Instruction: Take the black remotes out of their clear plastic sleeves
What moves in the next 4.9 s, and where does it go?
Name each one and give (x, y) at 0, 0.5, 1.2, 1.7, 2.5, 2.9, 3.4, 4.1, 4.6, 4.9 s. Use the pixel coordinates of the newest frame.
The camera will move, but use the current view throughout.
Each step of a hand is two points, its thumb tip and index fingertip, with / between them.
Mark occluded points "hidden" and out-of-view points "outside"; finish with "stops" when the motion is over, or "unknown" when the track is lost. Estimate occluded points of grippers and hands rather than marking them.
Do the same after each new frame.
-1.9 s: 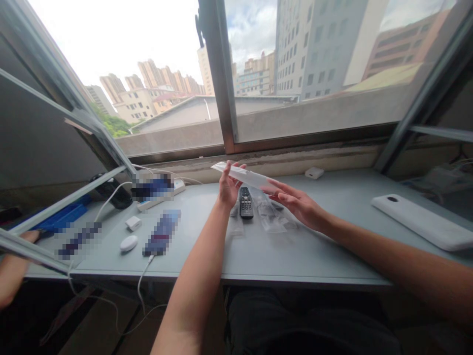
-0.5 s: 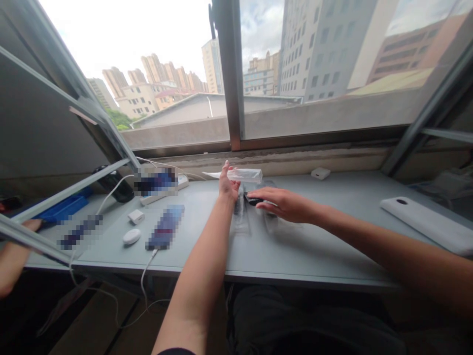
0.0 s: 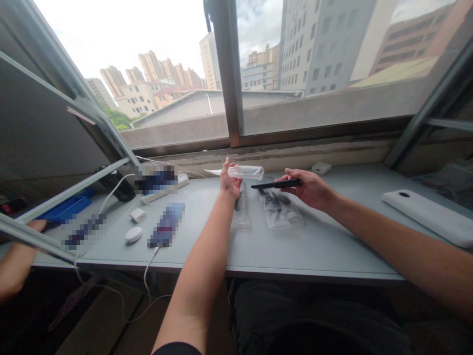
black remote control: (276, 184) (287, 174) (286, 174) (291, 176) (284, 181) (286, 180) (286, 178) (285, 176) (289, 178) (289, 177)
right hand: (285, 171)/(287, 176) (285, 178)/(283, 171) (288, 170)/(282, 174) (286, 173)/(282, 172) (286, 173)/(276, 175) (287, 173)/(275, 178) (289, 170)/(278, 173) stops

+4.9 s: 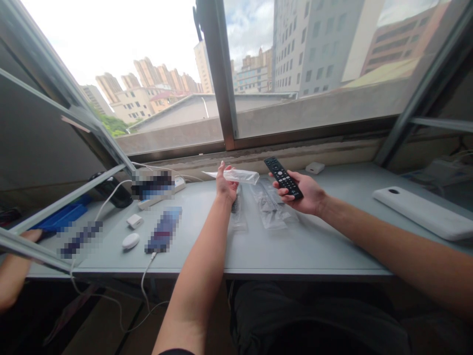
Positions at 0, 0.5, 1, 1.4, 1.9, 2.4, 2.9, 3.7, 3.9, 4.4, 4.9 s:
black remote control: (283, 178) (279, 179) (279, 181) (276, 175) (279, 187) (270, 179) (276, 181) (275, 178) (273, 181) (278, 170) (265, 185)
right hand: (285, 172)/(274, 174) (283, 171)/(272, 175) (281, 173)/(272, 176) (281, 172)/(273, 173) (269, 190)/(264, 176) (268, 190)/(266, 169) (280, 170)/(274, 182) (277, 176)/(269, 179) (276, 176)/(268, 180) (272, 184)/(271, 169) (267, 195)/(262, 176)

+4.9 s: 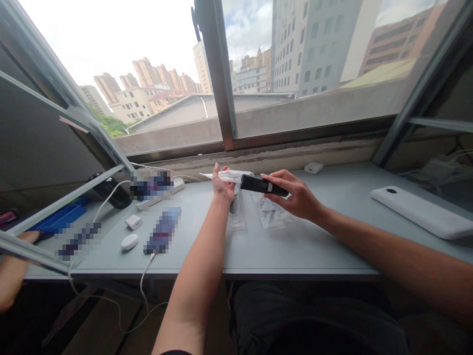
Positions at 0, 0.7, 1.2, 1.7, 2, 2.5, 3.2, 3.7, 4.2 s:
black remote control: (264, 185) (268, 189) (269, 194) (274, 186) (274, 186) (262, 174) (258, 175) (246, 169) (242, 167)
clear plastic sleeve: (231, 177) (220, 177) (232, 175) (243, 169) (243, 167) (237, 165) (246, 169) (234, 167) (237, 165)
left hand: (216, 164)/(225, 167) (205, 170)/(214, 170) (221, 162)/(230, 165) (253, 167)/(256, 166) (255, 168)/(258, 167) (252, 165)/(251, 163) (254, 167)/(252, 163) (241, 161)/(239, 161) (246, 162)/(242, 161)
right hand: (266, 195)/(261, 177) (269, 182)/(271, 195) (267, 187)/(268, 198) (277, 177)/(268, 185) (275, 175)/(271, 185) (278, 175)/(275, 181) (280, 174)/(278, 181) (282, 171)/(274, 172) (279, 172)/(272, 177)

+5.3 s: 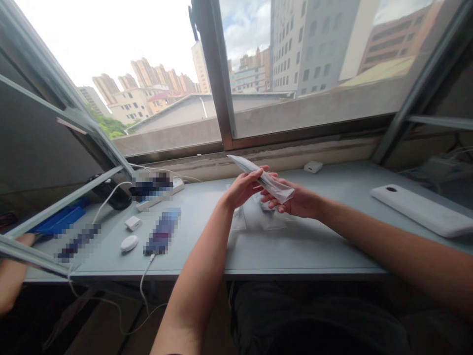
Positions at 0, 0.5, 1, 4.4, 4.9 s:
black remote control: (256, 175) (241, 165) (243, 164) (271, 188) (271, 188)
clear plastic sleeve: (259, 177) (245, 170) (244, 163) (272, 188) (272, 188)
left hand: (262, 170)/(269, 168) (257, 166)/(257, 165) (253, 167)/(249, 165) (242, 187)/(243, 190) (279, 182)/(281, 185)
right hand: (271, 178)/(261, 191) (263, 191)/(264, 193) (267, 182)/(266, 185) (269, 184)/(261, 178) unknown

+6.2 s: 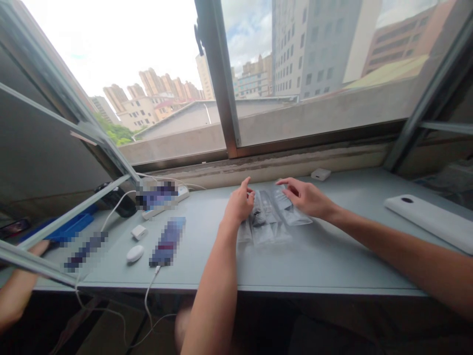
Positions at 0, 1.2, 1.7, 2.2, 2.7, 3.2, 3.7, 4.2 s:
black remote control: (285, 202) (270, 205) (269, 204) (269, 202) (267, 202) (269, 205) (267, 207) (277, 202)
clear plastic sleeve: (288, 206) (278, 212) (274, 206) (269, 202) (266, 199) (258, 192) (244, 189) (215, 197)
left hand: (253, 193)/(253, 179) (253, 179)/(255, 190) (250, 177)/(254, 183) (248, 178)/(250, 187) (249, 177)/(250, 191) (247, 176)/(251, 189) (232, 176)/(235, 183) (206, 189)/(204, 189)
right hand: (283, 192)/(277, 186) (275, 211)/(275, 217) (277, 214)/(276, 219) (277, 212)/(276, 217) (276, 210)/(274, 214) (277, 213)/(275, 217) (274, 213)/(275, 219) (282, 207)/(274, 208)

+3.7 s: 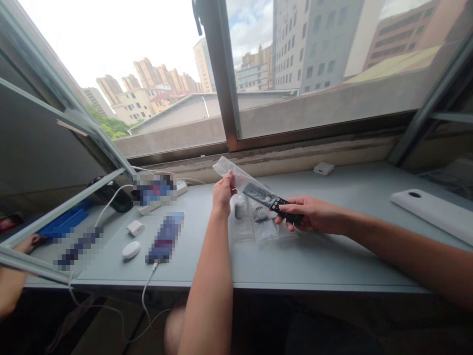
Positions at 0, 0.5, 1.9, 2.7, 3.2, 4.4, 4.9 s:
black remote control: (273, 202) (284, 195) (292, 194) (290, 194) (286, 192) (289, 190) (287, 202)
clear plastic sleeve: (245, 182) (214, 191) (206, 212) (202, 211) stops
left hand: (232, 169)/(235, 177) (205, 184)/(202, 183) (215, 200)/(216, 196) (223, 193)/(220, 185) (231, 192)/(233, 184) (231, 190)/(232, 187) (232, 190)/(232, 189)
right hand: (278, 208)/(277, 215) (285, 202)/(277, 203) (291, 187)/(279, 189) (289, 189)/(281, 188) (288, 190)/(280, 190) (281, 203)/(280, 184) (281, 206)/(275, 190)

